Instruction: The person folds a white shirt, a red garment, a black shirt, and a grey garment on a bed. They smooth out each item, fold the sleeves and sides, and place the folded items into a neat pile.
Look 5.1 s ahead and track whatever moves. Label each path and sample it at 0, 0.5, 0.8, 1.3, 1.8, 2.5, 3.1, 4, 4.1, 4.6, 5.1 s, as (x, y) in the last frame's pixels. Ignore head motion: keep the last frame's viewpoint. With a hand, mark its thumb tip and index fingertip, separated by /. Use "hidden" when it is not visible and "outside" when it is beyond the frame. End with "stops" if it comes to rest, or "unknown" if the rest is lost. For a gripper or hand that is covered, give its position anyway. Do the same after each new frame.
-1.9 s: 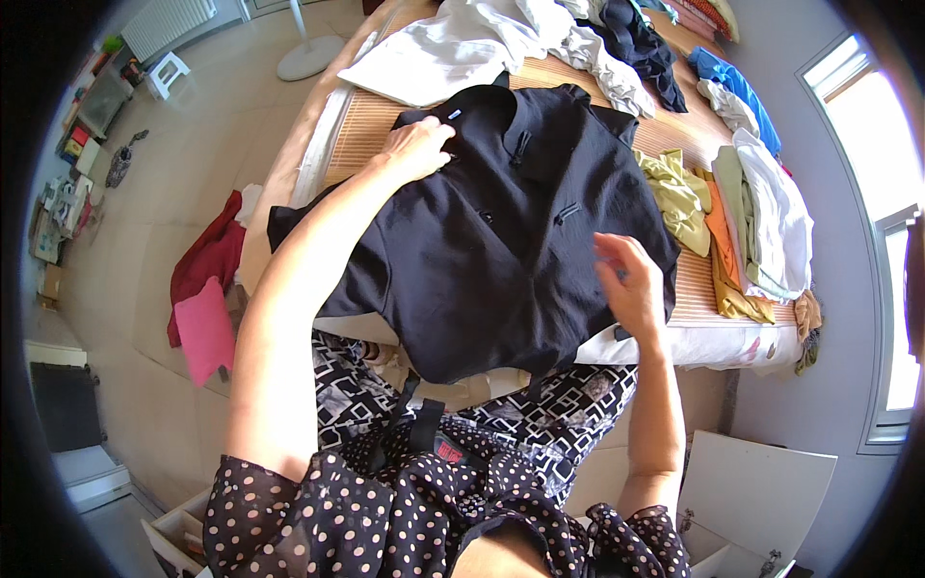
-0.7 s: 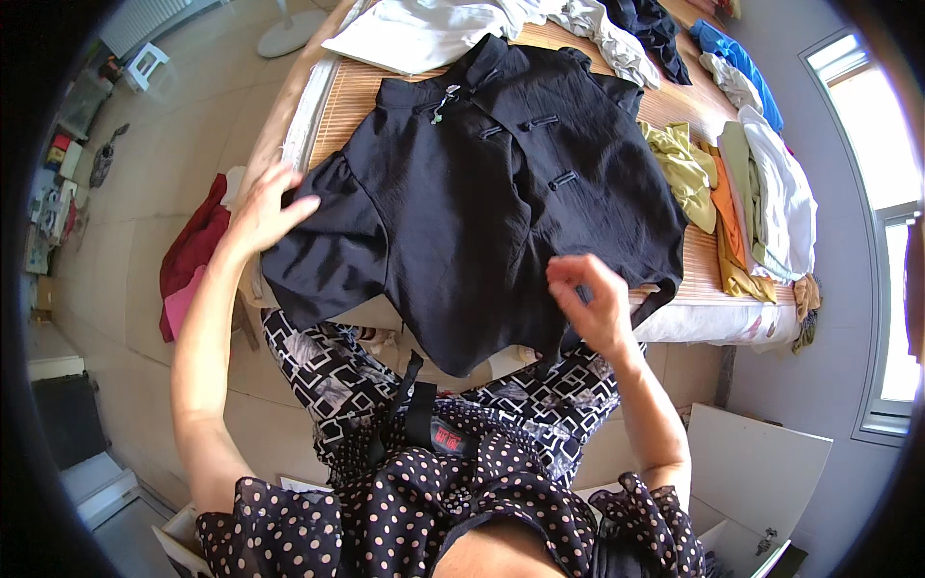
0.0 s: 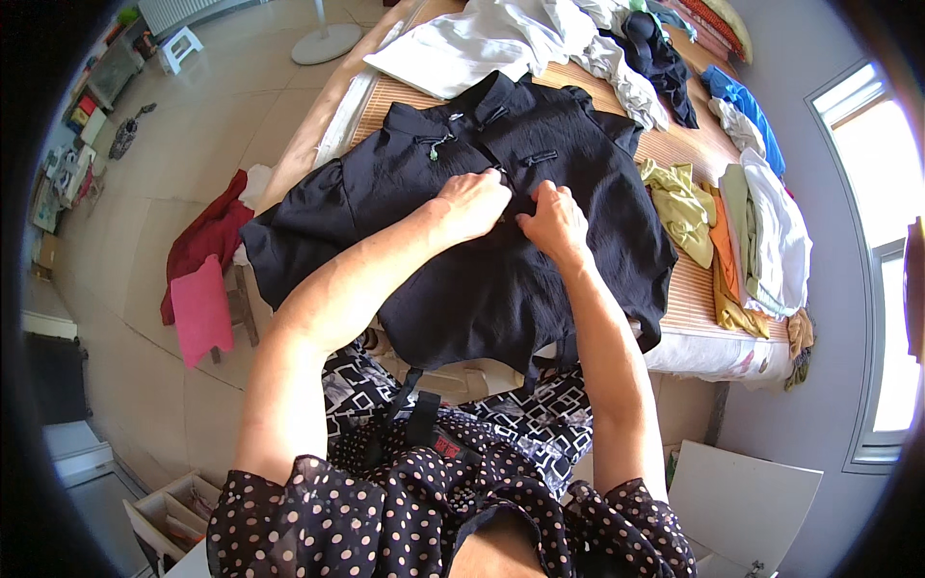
black short-sleeved shirt: (477, 238) (476, 243) (498, 228) (493, 223) (485, 227) (450, 236) (459, 230) (482, 223) (467, 228) (482, 251) (425, 220)
left hand: (491, 206)/(491, 200) (487, 218)/(501, 207) (478, 123)/(463, 93) (448, 122)/(445, 100) (449, 124)/(445, 101) (241, 302)/(265, 298) (263, 305)/(283, 290) (224, 249)/(242, 232) (200, 225)/(216, 212) (549, 202)/(549, 161) (560, 148)/(555, 127)
right hand: (527, 215)/(542, 199) (526, 215)/(521, 199) (653, 218)/(655, 209) (620, 149)/(627, 151) (659, 121)/(659, 121) (633, 89)/(635, 101) (615, 149)/(598, 154) (604, 236)/(608, 221) (599, 233)/(599, 222) (606, 180)/(602, 171) (597, 168)/(601, 171)

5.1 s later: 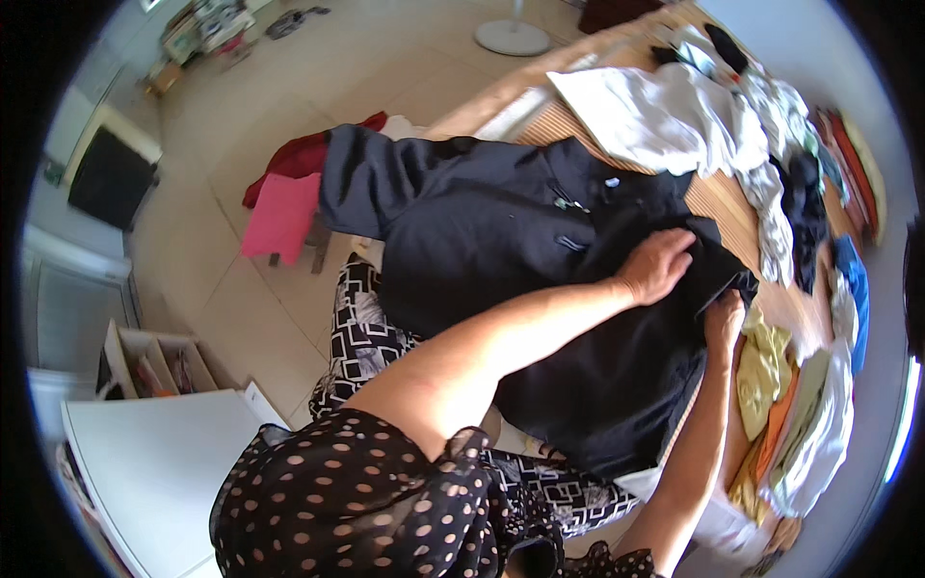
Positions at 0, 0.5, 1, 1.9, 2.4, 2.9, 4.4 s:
black short-sleeved shirt: (535, 260) (568, 272) (556, 296) (556, 287) (555, 258) (561, 273) (633, 277)
left hand: (691, 263)/(697, 240) (692, 285)/(691, 249) (353, 172)/(339, 148) (522, 143)/(522, 109) (499, 91)/(502, 76) (574, 140)/(587, 120) (610, 149)/(593, 100)
right hand: (710, 294)/(711, 298) (792, 384)/(792, 388) (764, 307)/(765, 302) (496, 399)/(491, 401) (478, 392)/(481, 386) (459, 413)/(461, 407) (696, 438)/(705, 428)

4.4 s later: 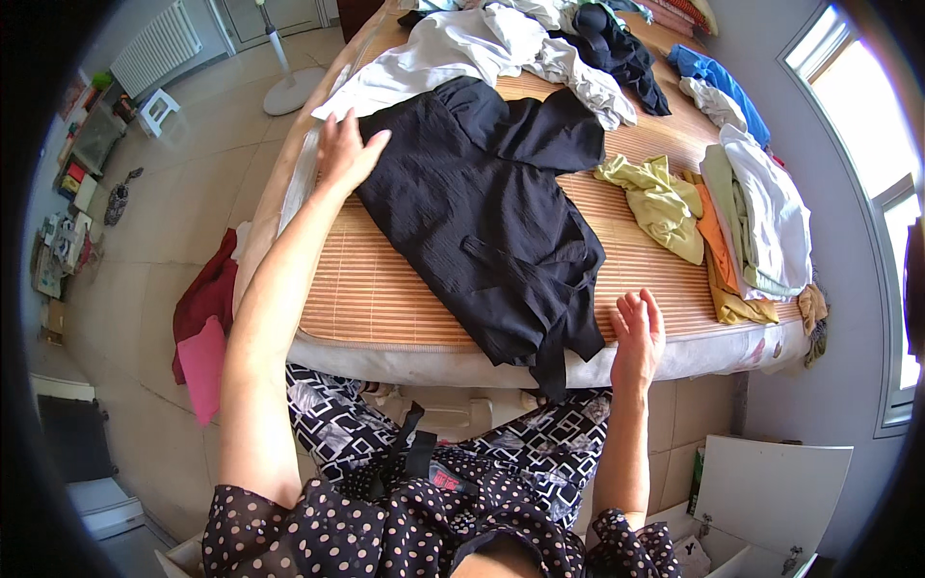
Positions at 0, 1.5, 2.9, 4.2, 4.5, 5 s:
black short-sleeved shirt: (484, 217) (433, 246) (406, 251) (345, 224) (353, 222) (346, 231)
left hand: (391, 134)/(356, 106) (412, 153)/(432, 114) (453, 351)/(442, 296) (355, 253)/(310, 201) (343, 250)/(306, 206) (340, 252)/(306, 219)
right hand: (637, 305)/(642, 290) (505, 315)/(511, 284) (514, 106)/(523, 88) (533, 244)/(539, 214) (597, 231)/(611, 215) (434, 126)/(422, 114)

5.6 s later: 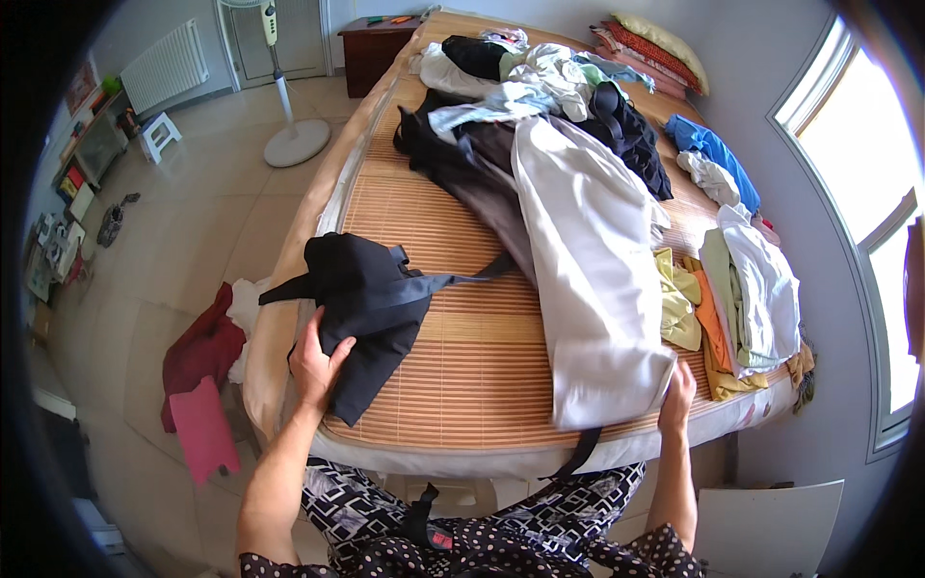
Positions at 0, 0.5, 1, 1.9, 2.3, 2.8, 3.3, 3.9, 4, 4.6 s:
black short-sleeved shirt: (361, 315) (362, 310) (361, 314) (362, 299) (363, 199) (367, 215) stops
black-to-white gradient skirt: (578, 253) (575, 272) (528, 276) (611, 321) (606, 326) (574, 388) (558, 410) (570, 400) (567, 401) (546, 421)
left hand: (351, 338)/(321, 308) (348, 335)/(319, 305) (350, 337)/(320, 308) (341, 312)/(313, 290) (470, 240)/(459, 193) (487, 506)/(512, 498) (389, 410)/(387, 390) (397, 324)/(396, 311) (392, 317)/(396, 300) (518, 306)/(539, 277)
right hand: (671, 365)/(661, 366) (657, 290)/(670, 270) (559, 346)/(576, 328) (696, 405)/(696, 399) (688, 405)/(689, 402) (693, 414)/(680, 403) (668, 434)/(691, 405) (750, 459)/(745, 448) (742, 467)/(738, 458) (593, 323)/(617, 227)

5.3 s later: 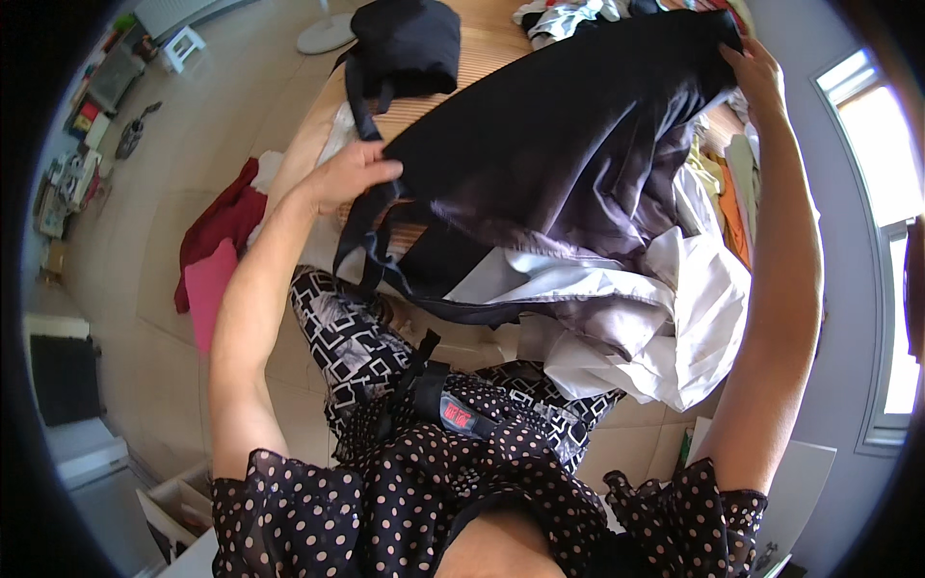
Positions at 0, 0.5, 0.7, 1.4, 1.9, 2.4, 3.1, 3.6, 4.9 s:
black-to-white gradient skirt: (593, 195) (575, 229) (551, 243) (560, 221) (703, 202) (841, 273) (751, 228) (608, 193) (482, 317)
left hand: (397, 173)/(408, 172) (398, 145)/(415, 150) (359, 200)/(368, 204) (410, 281)/(416, 249) (505, 167)/(514, 106) outside outside outside (189, 85)/(192, 75)
right hand: (714, 42)/(721, 32) (425, 189)/(430, 140) (475, 146)/(477, 127) (416, 304)/(427, 239) (842, 110)/(828, 63) unknown

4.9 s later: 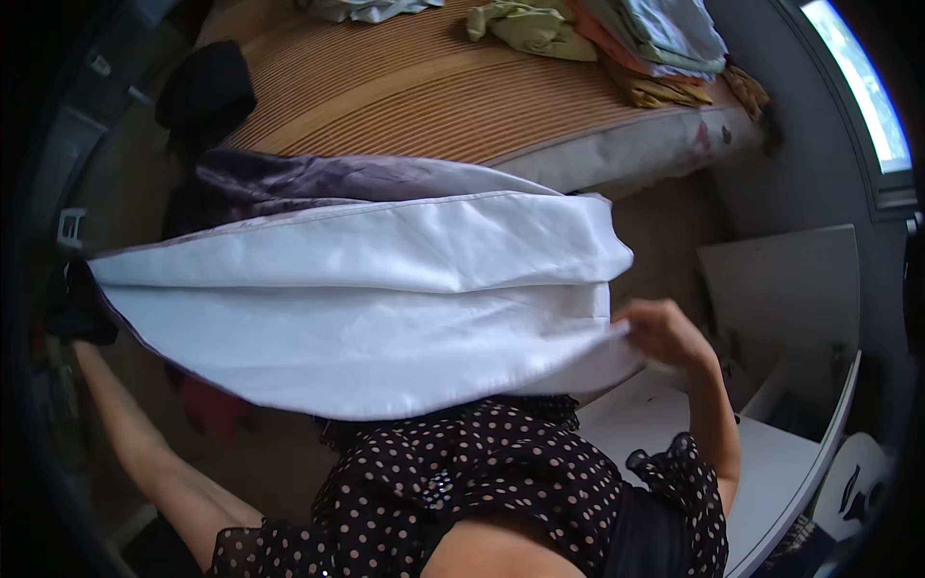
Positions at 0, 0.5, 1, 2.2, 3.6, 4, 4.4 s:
black-to-white gradient skirt: (376, 282) (370, 274) (391, 268) hidden (362, 170) (378, 201) (327, 221)
left hand: (75, 263)/(73, 253) (73, 286)/(72, 275) (84, 304)/(83, 293) unknown
right hand: (628, 337)/(616, 329) (566, 226)/(559, 213) (617, 304)/(610, 264) unknown

